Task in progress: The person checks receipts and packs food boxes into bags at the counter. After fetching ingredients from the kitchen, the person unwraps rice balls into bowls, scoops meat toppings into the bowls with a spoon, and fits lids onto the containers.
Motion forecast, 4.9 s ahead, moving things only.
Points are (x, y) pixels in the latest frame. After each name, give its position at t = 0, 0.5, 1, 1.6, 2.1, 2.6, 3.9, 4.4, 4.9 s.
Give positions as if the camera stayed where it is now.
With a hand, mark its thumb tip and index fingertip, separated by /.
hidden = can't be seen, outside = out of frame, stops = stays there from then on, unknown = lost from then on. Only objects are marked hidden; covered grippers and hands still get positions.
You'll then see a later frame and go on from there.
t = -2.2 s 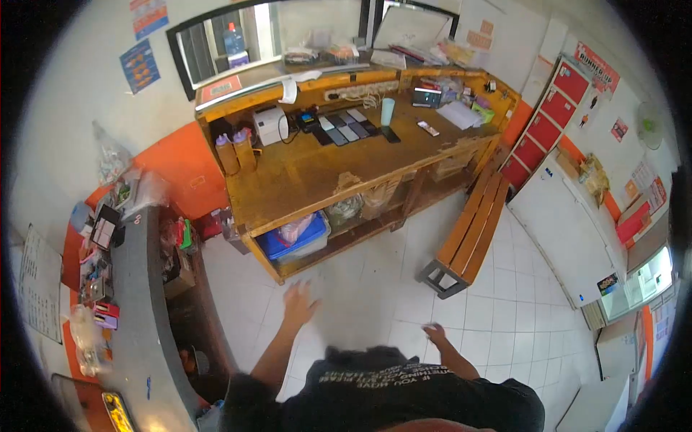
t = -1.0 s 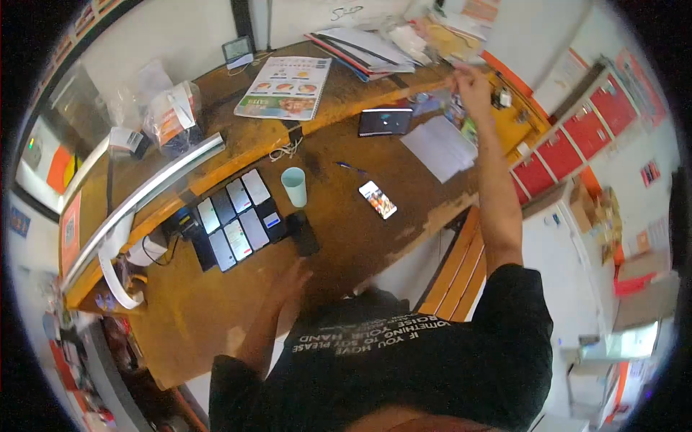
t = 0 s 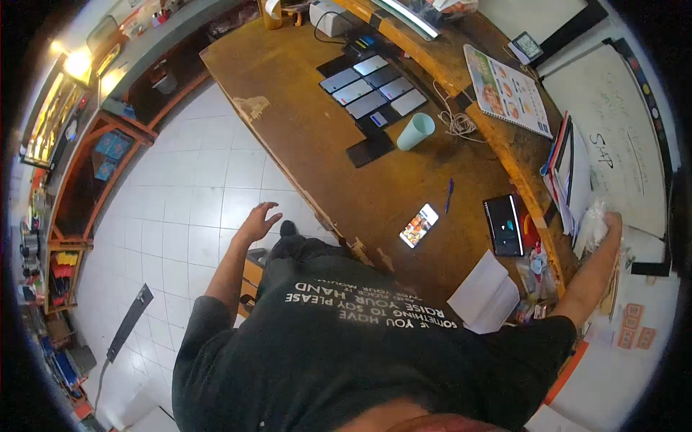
white tissue: (594, 221) (631, 208) (420, 306) (446, 239) hidden hidden (170, 75) (287, 108) (291, 107)
left hand: (280, 215)/(276, 205) (281, 194)/(281, 181) (380, 131)/(377, 115) (360, 133)/(350, 118) (174, 240)/(170, 249) (186, 172)/(184, 174) (128, 122)/(130, 124) (188, 70)/(191, 71) (185, 86)/(187, 88)
right hand: (607, 216)/(610, 217) (632, 218)/(637, 222) (423, 305)/(434, 304) (453, 239)/(452, 232) (368, 133)/(377, 119) (376, 113)/(386, 112) (170, 73)/(171, 71) (289, 108)/(292, 109) (293, 108)/(296, 110)

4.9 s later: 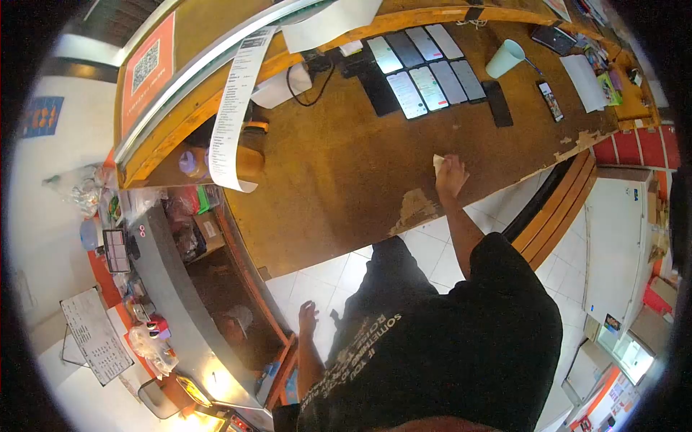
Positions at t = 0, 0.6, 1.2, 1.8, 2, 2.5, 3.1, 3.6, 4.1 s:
white tissue: (439, 164) (338, 243) hidden hidden hidden (418, 47) (410, 135) (376, 112) (415, 96)
long printed receipt: (234, 110) (234, 110) (234, 110) (234, 110) (234, 110) (328, 214) (327, 178) (328, 127) (255, 72)
long receipt with QR code: hidden hidden hidden hidden hidden (363, 41) (356, 71) stops
left hand: (313, 304)/(311, 300) (362, 327)/(360, 323) (358, 308)/(357, 308) (373, 271)/(368, 270) (360, 265)/(356, 262) (335, 218)/(312, 217) (314, 169)/(324, 156) (327, 129)/(301, 99) (260, 55)/(248, 42)
right hand: (445, 161)/(445, 159) (326, 240)/(326, 231) (345, 56)/(351, 45) (362, 15)/outside (376, 20)/(377, 2) (396, 42)/(396, 33) (381, 148)/(368, 129) (333, 116)/(324, 101) (390, 92)/(388, 84)

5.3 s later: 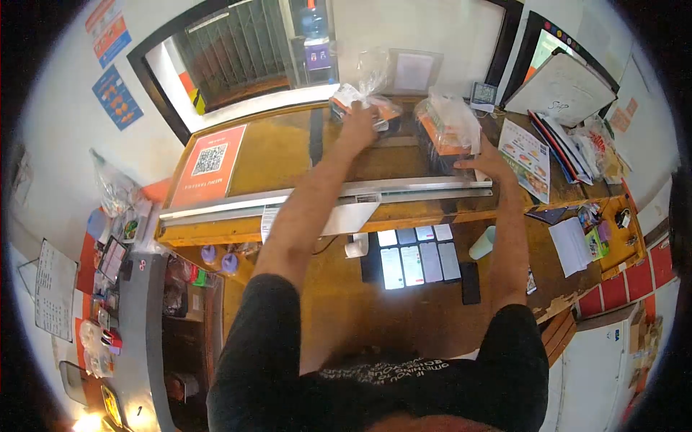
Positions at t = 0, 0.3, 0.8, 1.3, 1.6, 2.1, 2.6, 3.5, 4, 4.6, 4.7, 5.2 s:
white tissue: (480, 173) (435, 162) (406, 224) (383, 270) (413, 297) (423, 276) (423, 259) (427, 265) (420, 287) (428, 294) (435, 305) outside
long receipt with QR code: (357, 245) (357, 245) (357, 245) (366, 243) (380, 298) (410, 217) (410, 197) (418, 221) (418, 246) (420, 250) (421, 251) outside
short torn receipt: hidden hidden hidden hidden hidden hidden hidden hidden hidden (425, 281) (436, 287) outside
bagged dark food box: (362, 105) (361, 126) (344, 126) (344, 126) (344, 126) (344, 126) (344, 126) (344, 126) (344, 126) (344, 126) (344, 126) hidden
bagged orange and dark food boxes: (448, 127) (406, 118) (398, 119) (398, 119) (398, 119) (398, 119) (398, 119) (398, 119) (398, 119) (398, 119) (398, 119) hidden
left hand: (374, 132)/(376, 113) (349, 153)/(361, 127) (262, 299)/(242, 295) (300, 347)/(294, 343) (385, 308)/(383, 300) (420, 160)/(403, 142) (419, 223)/(425, 198) (411, 271)/(420, 257) (404, 233)/(402, 206) (416, 223)/(402, 198) (418, 226)/(403, 199) outside
right hand: (457, 164)/(468, 127) (408, 153)/(419, 119) (366, 272)/(370, 253) (386, 273)/(385, 265) (396, 290)/(396, 281) (420, 256)/(415, 248) (414, 240)/(409, 239) (415, 247)/(413, 249) (408, 270)/(409, 273) (427, 274)/(424, 268) (439, 283)/(438, 274) outside/(260, 428)

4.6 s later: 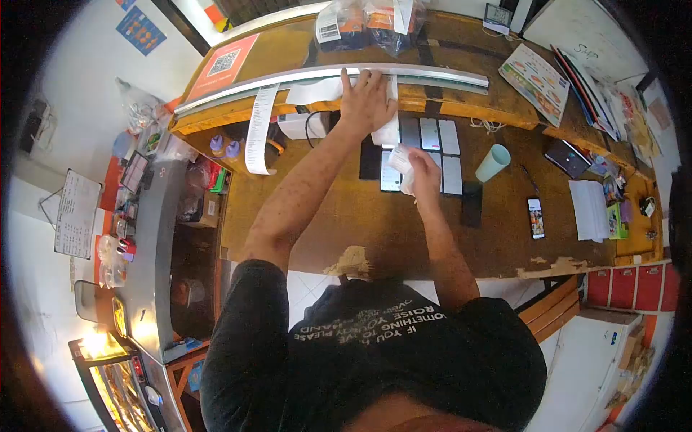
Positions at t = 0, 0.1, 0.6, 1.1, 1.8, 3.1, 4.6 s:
white tissue: (408, 183) (413, 195) (224, 323) (184, 373) (187, 356) (159, 382) outside
long receipt with QR code: (387, 117) (388, 117) (234, 252) hidden hidden hidden hidden
short torn receipt: (399, 160) (410, 166) (184, 305) (162, 360) (152, 388) (114, 427) (114, 427)
left hand: (392, 99)/(382, 77) (393, 101)/(381, 77) (180, 301)/(200, 289) (139, 388)/(137, 369) (143, 395)/(144, 405) outside outside
right hand: (407, 158)/(406, 154) (419, 170)/(420, 162) (199, 308)/(201, 275) (164, 383)/(150, 364) (178, 363)/(171, 357) (156, 382)/(153, 378) outside

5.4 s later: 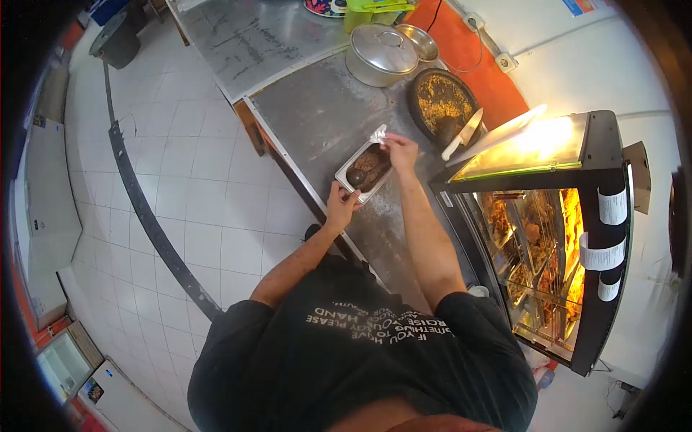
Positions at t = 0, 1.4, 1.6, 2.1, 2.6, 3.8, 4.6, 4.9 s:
white tissue: (378, 135) (492, 397) (474, 424) (487, 428) outside hidden hidden hidden
left hand: (359, 191)/(349, 185) (460, 336)/(454, 338) (473, 376)/(473, 371) (497, 375)/(501, 372) (530, 391)/(530, 388) (480, 416)/(479, 416) (336, 390)/(333, 389) (298, 410)/(291, 405)
right hand: (386, 139)/(382, 136) (487, 401)/(487, 400) (472, 426)/(471, 427) (485, 431)/(484, 431) outside (457, 397)/(453, 397) (419, 356)/(419, 353) (334, 296)/(334, 293)

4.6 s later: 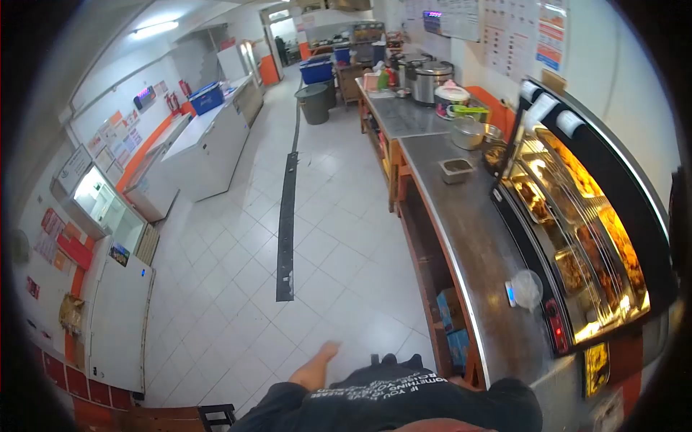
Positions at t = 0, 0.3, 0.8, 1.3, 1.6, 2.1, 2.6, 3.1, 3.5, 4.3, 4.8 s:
blue and white paper bowl: hidden hidden hidden hidden hidden (376, 64) (377, 66) (373, 55) (358, 55) (391, 90) (394, 89)
blue and white paper bowl: hidden hidden hidden hidden hidden hidden hidden (373, 58) (358, 57) (401, 84) (399, 97)
left hand: (342, 341)/(338, 348) (288, 351)/(286, 345) (328, 181)/(328, 185) (348, 106)/(348, 107) (360, 74)/(360, 73) (374, 66)/(377, 64) (374, 68)/(377, 69) (368, 59)/(370, 58) (353, 58)/(355, 57) (384, 91)/(388, 90) (389, 90)/(396, 87)
right hand: (443, 377)/(444, 380) (394, 248)/(395, 250) (379, 173)/(382, 178) (369, 82)/(370, 81) (373, 62)/(373, 59) (376, 60)/(377, 60) (377, 64)/(379, 62) (378, 62)/(380, 61) (372, 64)/(374, 61) (399, 84)/(402, 85) (394, 98)/(402, 96)

